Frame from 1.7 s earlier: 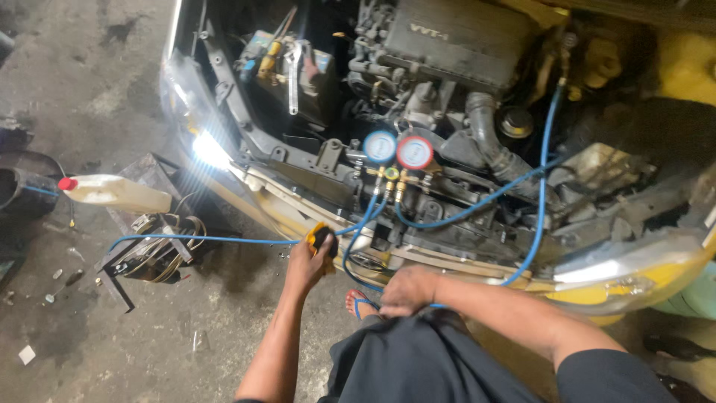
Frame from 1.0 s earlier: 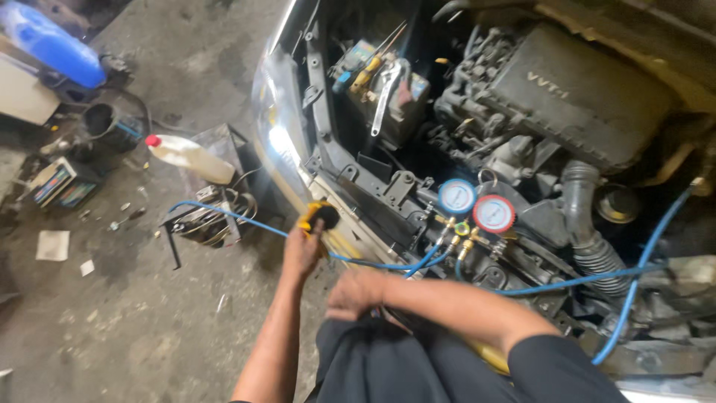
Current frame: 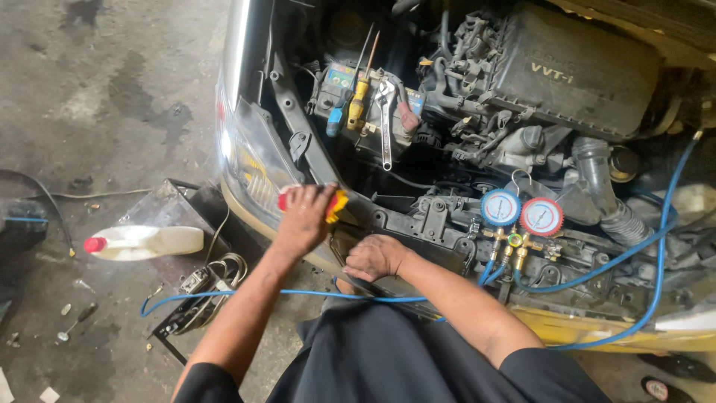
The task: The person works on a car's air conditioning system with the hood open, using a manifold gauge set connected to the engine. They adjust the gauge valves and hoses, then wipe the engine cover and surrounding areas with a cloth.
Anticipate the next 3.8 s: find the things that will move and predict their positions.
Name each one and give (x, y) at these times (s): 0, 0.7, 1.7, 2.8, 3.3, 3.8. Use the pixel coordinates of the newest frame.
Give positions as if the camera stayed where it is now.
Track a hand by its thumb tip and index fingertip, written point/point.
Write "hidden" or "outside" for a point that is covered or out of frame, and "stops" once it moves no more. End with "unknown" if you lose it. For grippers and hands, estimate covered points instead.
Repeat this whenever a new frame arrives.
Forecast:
red and yellow flashlight: (313, 201) (356, 193) (363, 202) (348, 196) (351, 195) (357, 191)
left hand: (327, 218)/(333, 183) (385, 226)/(382, 175) (379, 217)/(388, 181) (375, 231)/(373, 184) (378, 230)/(376, 185) (387, 228)/(385, 180)
right hand: (351, 269)/(366, 263) (530, 101)/(546, 115) outside (394, 211)/(394, 204) stops

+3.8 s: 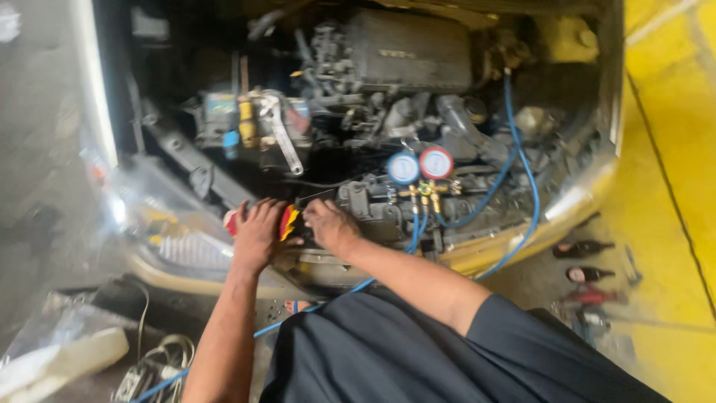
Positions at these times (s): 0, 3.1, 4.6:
red and yellow flashlight: (262, 222) (277, 225) (253, 220)
left hand: (303, 244)/(284, 201) (285, 216)/(278, 212) (280, 214)/(266, 209)
right hand: (309, 225)/(306, 219) (369, 20)/(369, 23) (512, 232)/(507, 230)

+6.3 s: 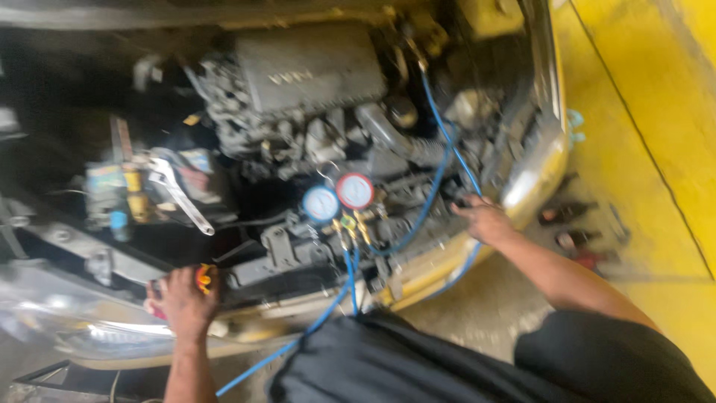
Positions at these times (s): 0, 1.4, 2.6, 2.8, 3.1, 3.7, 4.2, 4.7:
red and yellow flashlight: (185, 289) (202, 280) (194, 281) stops
left hand: (216, 271)/(198, 271) (232, 279)/(213, 264) (224, 270)/(209, 263) stops
right hand: (467, 224)/(455, 210) (356, 52)/(361, 50) (407, 229)/(402, 219) (406, 228)/(403, 221) (406, 229)/(407, 226) (406, 226)/(406, 221) (396, 223)/(404, 215) (406, 230)/(405, 221)

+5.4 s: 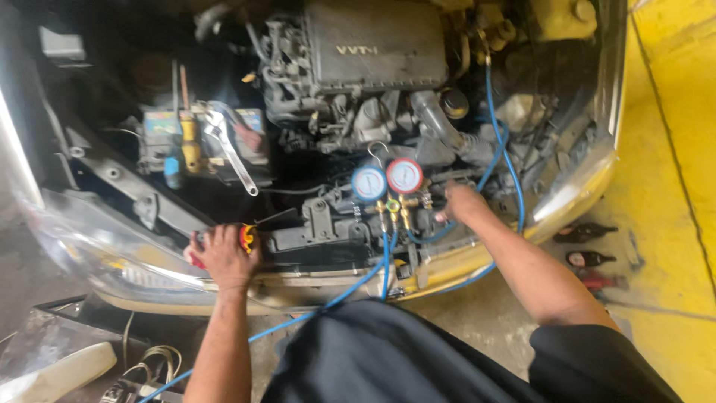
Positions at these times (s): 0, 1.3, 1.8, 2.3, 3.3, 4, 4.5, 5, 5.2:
red and yellow flashlight: (223, 245) (234, 238) (223, 246) (221, 253) (221, 252) (319, 266) (338, 258) (342, 265) (341, 259)
left hand: (253, 239)/(237, 228) (269, 238)/(249, 218) (258, 241)/(240, 224) (255, 243)/(240, 233) (253, 243)/(239, 230) (338, 255)/(336, 256) (356, 253)/(352, 259) (359, 255)/(357, 258) (359, 251)/(357, 254)
right hand: (437, 217)/(446, 196) outside (350, 211)/(348, 199) (340, 240)/(338, 228) (338, 254)/(338, 239) (347, 266)/(345, 257) (361, 258)/(359, 254) (360, 256)/(365, 253) (364, 256)/(365, 251)

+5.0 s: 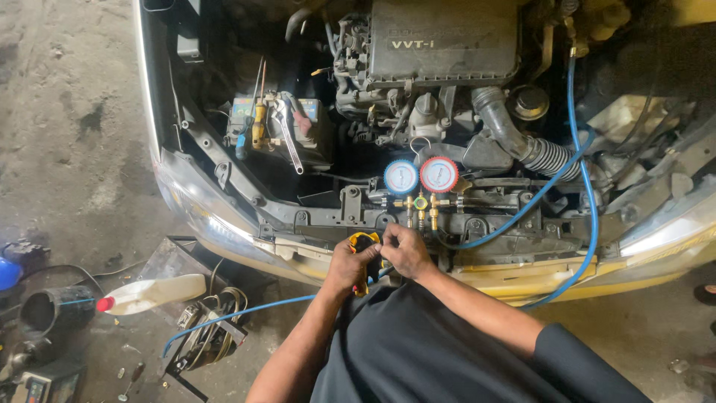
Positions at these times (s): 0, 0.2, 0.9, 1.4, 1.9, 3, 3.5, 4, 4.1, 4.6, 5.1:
red and yellow flashlight: (361, 251) (358, 243) (356, 253) (348, 268) (357, 258) (355, 263) (349, 262) (351, 264) (354, 262) (358, 269) (361, 277)
left hand: (380, 245)/(379, 247) (377, 240)/(376, 243) (375, 254)/(373, 256) (365, 283)/(370, 269) (376, 268)/(378, 257) (377, 266)/(376, 264) (369, 274)/(369, 269) (371, 279)/(374, 271) (371, 275)/(375, 268) (378, 277)/(379, 272) (382, 280)/(381, 277)
right hand: (381, 245)/(388, 244) (383, 246)/(387, 241) (377, 265)/(380, 260) (385, 272)/(385, 271) (389, 271)/(392, 264) (394, 265)/(390, 254) (376, 277)/(378, 271) (374, 276)/(382, 276) (376, 273)/(383, 273) (385, 281)/(385, 272) (390, 281)/(390, 276)

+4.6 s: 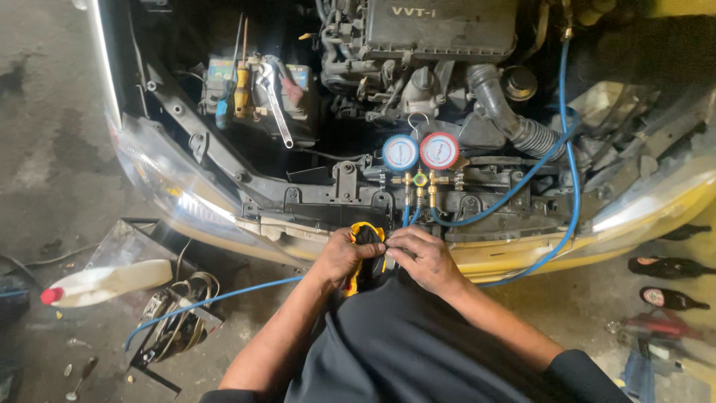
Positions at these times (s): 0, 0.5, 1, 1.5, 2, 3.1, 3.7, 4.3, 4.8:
red and yellow flashlight: (362, 241) (367, 249) (365, 240) (315, 251) (318, 245) (320, 246) (321, 246) (351, 198) (378, 168)
left hand: (383, 249)/(384, 245) (389, 252)/(387, 249) (382, 242)/(382, 241) (347, 248)/(361, 207) (344, 242)/(365, 204) (349, 244)/(370, 204) (350, 241)/(370, 203) (382, 186)/(373, 174) (411, 166)/(405, 160)
right hand: (392, 253)/(392, 244) (398, 252)/(398, 247) (392, 244)/(390, 232) (382, 207)/(383, 200) (382, 206)/(382, 199) (387, 208)/(385, 199) (399, 217)/(391, 202) (407, 210)/(399, 202) (405, 204)/(397, 195)

